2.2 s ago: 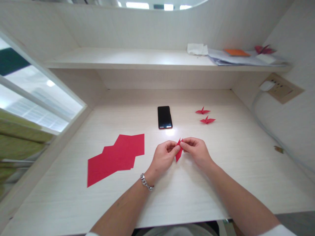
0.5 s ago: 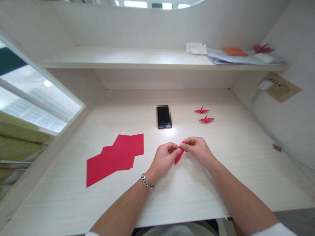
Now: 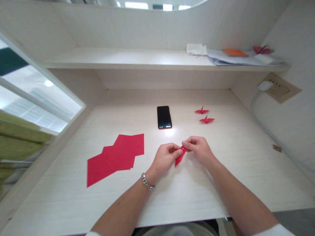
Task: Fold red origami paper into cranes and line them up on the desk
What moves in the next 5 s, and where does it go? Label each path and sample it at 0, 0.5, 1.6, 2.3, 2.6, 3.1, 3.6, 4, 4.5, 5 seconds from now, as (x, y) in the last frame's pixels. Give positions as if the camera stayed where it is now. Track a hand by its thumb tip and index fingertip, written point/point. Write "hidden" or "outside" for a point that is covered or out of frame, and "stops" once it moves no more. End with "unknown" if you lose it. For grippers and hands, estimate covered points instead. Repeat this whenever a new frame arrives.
red origami paper crane: (181, 155) (180, 152) (179, 149) (177, 144) (178, 143) (177, 143) (178, 147) stops
left hand: (184, 151)/(183, 153) (184, 149)/(182, 150) (178, 145)/(172, 137) (178, 145)/(173, 140) (179, 146)/(175, 142) (178, 146)/(175, 143) (178, 148)/(178, 145) (179, 149)/(178, 148) (179, 148)/(176, 145) (179, 148)/(172, 143)
right hand: (182, 143)/(184, 147) (182, 141)/(184, 146) (179, 144)/(179, 148) (179, 145)/(181, 142) (180, 146)/(181, 141) (179, 146)/(181, 141) (179, 148)/(179, 145) (181, 146)/(180, 146) (179, 149)/(181, 146) (178, 148)/(184, 145)

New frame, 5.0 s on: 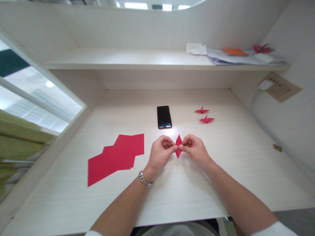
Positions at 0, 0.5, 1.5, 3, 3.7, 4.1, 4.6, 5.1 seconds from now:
red origami paper crane: (179, 146) (177, 138) (178, 150) (179, 152) (178, 154) (177, 152) (178, 147) (177, 148)
left hand: (179, 147)/(172, 143) (177, 144)/(174, 141) (177, 148)/(177, 146) (180, 148)/(179, 147) (179, 148)/(177, 147) (176, 147)/(175, 146) (180, 148)/(179, 146) (176, 144)/(173, 136)
right hand: (177, 148)/(184, 145) (178, 144)/(176, 142) (181, 147)/(179, 145) (180, 148)/(177, 147) (178, 149)/(180, 148) (177, 148)/(179, 151) (179, 146)/(178, 145) (178, 147)/(177, 147)

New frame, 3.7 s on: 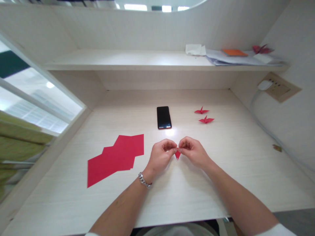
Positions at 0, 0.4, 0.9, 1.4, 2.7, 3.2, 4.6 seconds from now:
red origami paper crane: (178, 154) (176, 152) (177, 147) (177, 149) (177, 140) (177, 142) (174, 149)
left hand: (179, 149)/(177, 148) (176, 148)/(175, 146) (179, 148)/(179, 146) (176, 145)/(173, 137) (178, 145)/(177, 143) stops
right hand: (178, 149)/(180, 148) (177, 149)/(179, 151) (178, 146)/(178, 145) (177, 147)/(177, 148) (179, 144)/(179, 143) (179, 145)/(178, 142) (175, 149)/(174, 147)

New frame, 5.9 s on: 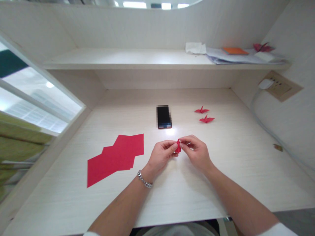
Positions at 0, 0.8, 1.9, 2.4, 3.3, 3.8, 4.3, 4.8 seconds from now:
left hand: (179, 145)/(180, 145) (181, 149)/(181, 147) (180, 147)/(178, 145) (180, 146)/(178, 144) (179, 145)/(177, 144) (176, 142)/(176, 144) (179, 146)/(176, 141) (180, 146)/(175, 141)
right hand: (181, 145)/(179, 141) (182, 147)/(182, 148) (183, 148)/(179, 147) (184, 147)/(178, 147) (180, 147)/(179, 147) (182, 142)/(179, 143) (180, 144)/(179, 146) (180, 144)/(180, 146)

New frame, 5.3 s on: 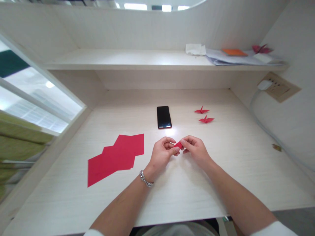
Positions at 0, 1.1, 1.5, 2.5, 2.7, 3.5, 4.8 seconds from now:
left hand: (182, 148)/(176, 144) (179, 145)/(175, 144) (178, 143)/(177, 145) (175, 141)/(176, 143) (170, 137)/(172, 140) (176, 144)/(176, 145) (174, 143)/(175, 150)
right hand: (181, 141)/(181, 145) (181, 142)/(180, 144) (180, 143)/(179, 145) (180, 143)/(179, 144) (182, 139)/(182, 140) (179, 147)/(180, 152) (185, 142)/(185, 149)

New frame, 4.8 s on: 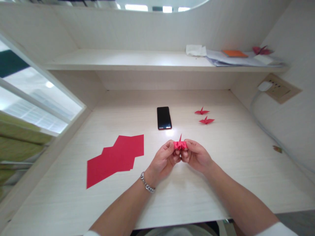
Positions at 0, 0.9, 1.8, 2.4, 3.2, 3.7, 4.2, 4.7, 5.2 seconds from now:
red origami paper crane: (180, 145) (180, 143) (182, 143) (181, 145) (182, 142) (181, 142) (178, 140) (177, 136) (181, 136)
left hand: (174, 144)/(175, 151) (173, 143)/(174, 150) (179, 144)/(179, 150) (174, 144)/(175, 152) (171, 142)/(177, 151) (176, 142)/(175, 149) (172, 141)/(174, 146) (172, 139)/(173, 143) (177, 142)/(178, 146)
right hand: (186, 143)/(185, 150) (190, 139)/(189, 150) (186, 139)/(185, 145) (185, 141)/(185, 148) (188, 139)/(188, 147) (187, 136)/(185, 143) (188, 135)/(186, 144) (186, 138)/(188, 139) (183, 142)/(182, 141)

